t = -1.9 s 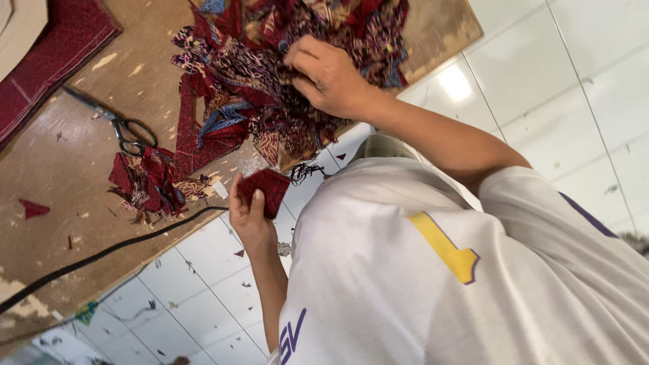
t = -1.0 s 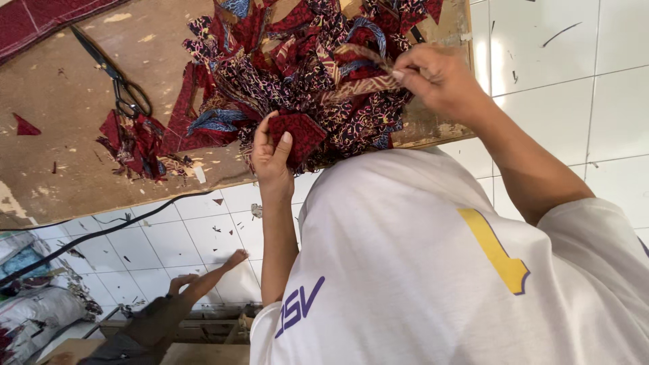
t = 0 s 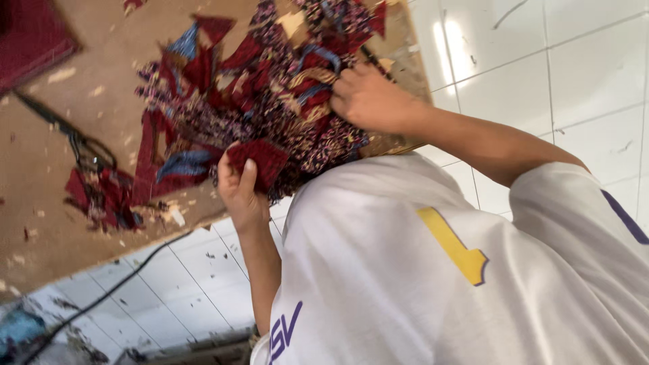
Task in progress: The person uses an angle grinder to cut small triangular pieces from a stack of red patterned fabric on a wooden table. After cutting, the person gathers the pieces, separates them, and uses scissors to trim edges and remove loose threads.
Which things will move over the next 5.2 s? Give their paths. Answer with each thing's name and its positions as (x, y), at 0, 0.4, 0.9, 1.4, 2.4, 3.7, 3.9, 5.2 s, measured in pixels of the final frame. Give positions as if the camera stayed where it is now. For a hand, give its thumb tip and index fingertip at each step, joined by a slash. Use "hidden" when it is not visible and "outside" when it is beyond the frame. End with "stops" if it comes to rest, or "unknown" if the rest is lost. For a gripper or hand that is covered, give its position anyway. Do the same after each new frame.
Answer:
stack of red patterned fabric pieces: (260, 162) (252, 160) (268, 171) (268, 180) (207, 237) (328, 95) (335, 97) (327, 95)
long red and cream patterned fabric strip: (316, 77) (312, 81) (338, 92) (300, 151) (286, 154) outside (470, 3) outside
left hand: (251, 160)/(238, 144) (246, 158)/(232, 140) (261, 166)/(262, 146) (259, 175)/(251, 156) (222, 238)/(199, 245) (319, 94)/(316, 84) (327, 91)/(326, 85) (319, 92)/(312, 81)
right hand: (350, 111)/(351, 103) (342, 115)/(344, 101) (323, 154)/(324, 146) (326, 162)/(324, 155) (368, 126)/(372, 114) outside outside outside

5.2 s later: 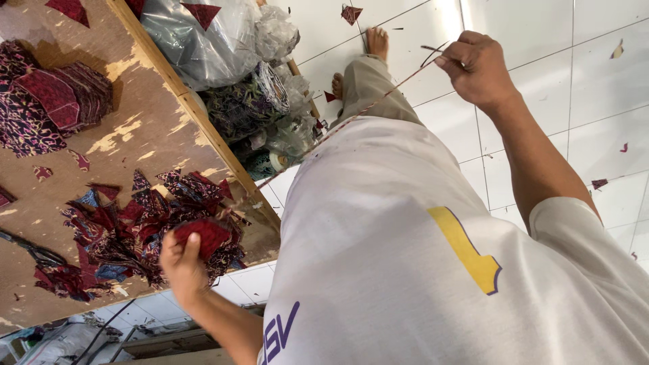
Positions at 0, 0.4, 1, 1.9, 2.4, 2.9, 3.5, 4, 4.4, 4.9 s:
stack of red patterned fabric pieces: (202, 237) (184, 297) (417, 233) (333, 289) (269, 319) (186, 242) (169, 190) (147, 110) (147, 121) (184, 134)
long red and cream patterned fabric strip: (330, 134) (321, 164) (415, 201) (362, 122) (277, 221) (180, 114) hidden hidden hidden hidden
single red fabric piece: hidden hidden hidden hidden hidden outside outside (123, 89) (128, 110) (182, 125)
left hand: (195, 236)/(188, 231) (175, 299)/(157, 289) (395, 231)/(407, 210) (321, 292)/(314, 291) (256, 329)/(242, 326) (172, 252)/(161, 249) (162, 197)/(149, 192) (140, 116)/(136, 110) (143, 118)/(140, 113) (177, 124)/(173, 113)
right hand: (438, 60)/(446, 64) (479, 32)/(484, 39) (446, 188)/(431, 187) outside unknown

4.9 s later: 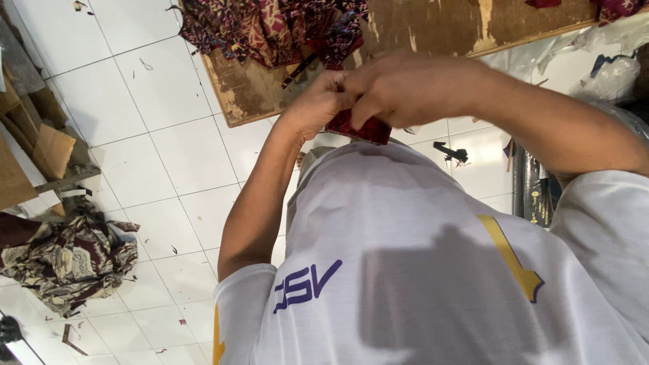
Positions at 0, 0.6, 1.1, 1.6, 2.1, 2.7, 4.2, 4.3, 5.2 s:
stack of red patterned fabric pieces: (358, 122) (287, 140) (226, 167) (171, 159) (60, 121) outside hidden hidden hidden
single red fabric piece: (367, 126) (288, 133) (228, 168) (172, 161) hidden hidden hidden hidden hidden
left hand: (361, 95)/(370, 90) (285, 115)/(295, 112) (217, 150)/(227, 150) (161, 146)/(172, 142) (44, 114)/(45, 103) outside unknown
right hand: (380, 118)/(352, 122) (285, 124)/(270, 111) (226, 159)/(216, 146) (167, 149)/(137, 132) (94, 96)/(120, 119) outside unknown

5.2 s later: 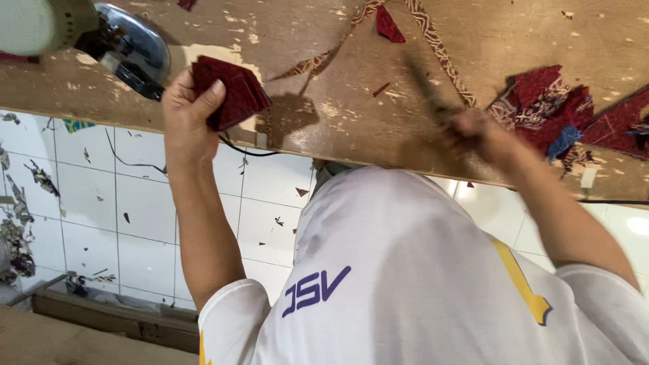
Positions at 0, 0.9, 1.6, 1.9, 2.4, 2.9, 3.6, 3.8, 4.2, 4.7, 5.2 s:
stack of red patterned fabric pieces: (231, 93) (201, 54) (319, 92) (316, 92) (283, 71) (309, 69) (323, 74) (318, 82) (308, 81) (302, 87) (332, 107)
long red and cream patterned fabric strip: (390, 3) (390, 3) (407, 10) (405, 17) (357, 10) (334, 17) (311, 28) (311, 28) (311, 28) (333, 67) (348, 112)
short red and cream patterned fabric strip: (302, 67) (234, 40) stops
black scissors: (438, 106) (415, 114) (433, 69) (438, 60) (484, 61) (466, 46) stops
left hand: (222, 81)/(218, 66) (195, 42)/(189, 34) (314, 90)/(310, 80) (307, 90)/(303, 72) (280, 61)/(279, 52) (302, 67)/(300, 54) (311, 72)/(311, 59) (310, 73)/(311, 65) (317, 82)/(316, 71) (301, 85)/(293, 74) (330, 106)/(332, 93)
right hand: (461, 118)/(446, 125) (429, 120)/(415, 141) (416, 87)/(403, 104) (423, 84)/(421, 99) (465, 103)/(481, 111) outside (325, 76)/(330, 60) (338, 87)/(331, 74) (329, 110)/(317, 95) (344, 79)/(342, 80) (341, 106)/(337, 113)

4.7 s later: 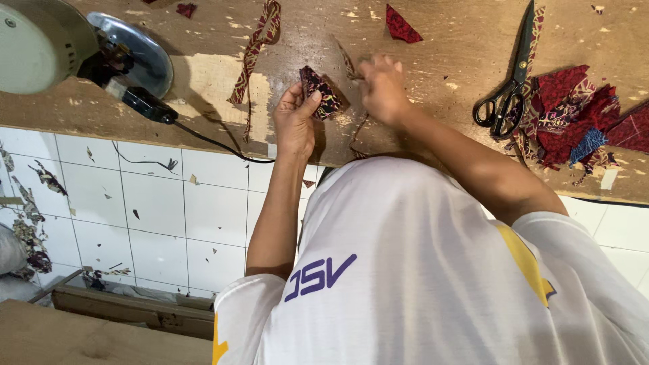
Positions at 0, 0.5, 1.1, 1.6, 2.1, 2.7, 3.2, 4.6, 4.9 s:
stack of red patterned fabric pieces: (319, 93) (351, 113) (358, 94) (343, 98) (355, 121) (357, 129) (356, 128) (356, 114) (354, 113)
long red and cream patterned fabric strip: (355, 76) (375, 127) (329, 94) (311, 81) (348, 112) (349, 108) (338, 98) (350, 112) (355, 113)
left hand: (318, 92)/(309, 79) (349, 113)/(351, 98) (325, 91)/(329, 77) (332, 101)/(329, 78) (341, 127)/(359, 114) (352, 119)/(357, 120) (344, 107)/(352, 113) (346, 118)/(345, 116) (342, 110)/(346, 100)
right hand: (361, 81)/(359, 82) (361, 112)/(356, 119) (361, 93)/(360, 98) (350, 112)/(353, 124) (347, 97)/(347, 98) (360, 96)/(349, 83) (348, 108)/(340, 104) (367, 112)/(358, 102) (361, 109)/(350, 97)

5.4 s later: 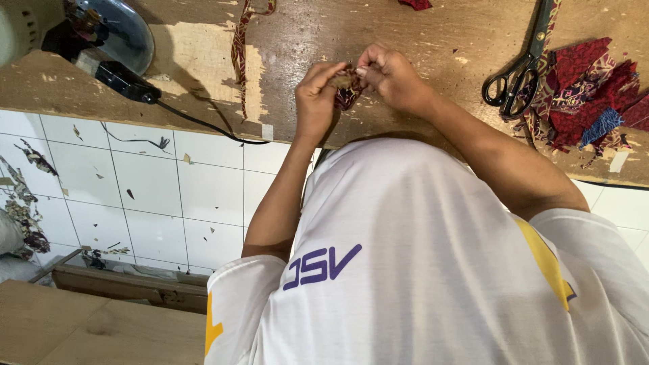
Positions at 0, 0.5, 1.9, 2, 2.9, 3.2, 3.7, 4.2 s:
stack of red patterned fabric pieces: (347, 89) (363, 78) (352, 91) (353, 95) (374, 92) (378, 94) (390, 75) (398, 75)
long red and cream patterned fabric strip: (346, 78) (333, 84) (345, 101) (346, 102) (373, 86) (377, 90) stops
left hand: (337, 79)/(346, 69) (323, 77)/(332, 81) (339, 106)/(336, 105) (341, 105)/(337, 103) (368, 98)/(368, 96) (366, 93)/(363, 95) (369, 102)/(361, 101) (360, 112)/(355, 100)
right hand: (360, 74)/(363, 75) (394, 69)/(396, 71) (352, 109)/(354, 105) (352, 110)/(353, 106) (379, 87)/(372, 78) (386, 86)/(390, 87) (410, 66)/(413, 71) (396, 85)/(400, 74)

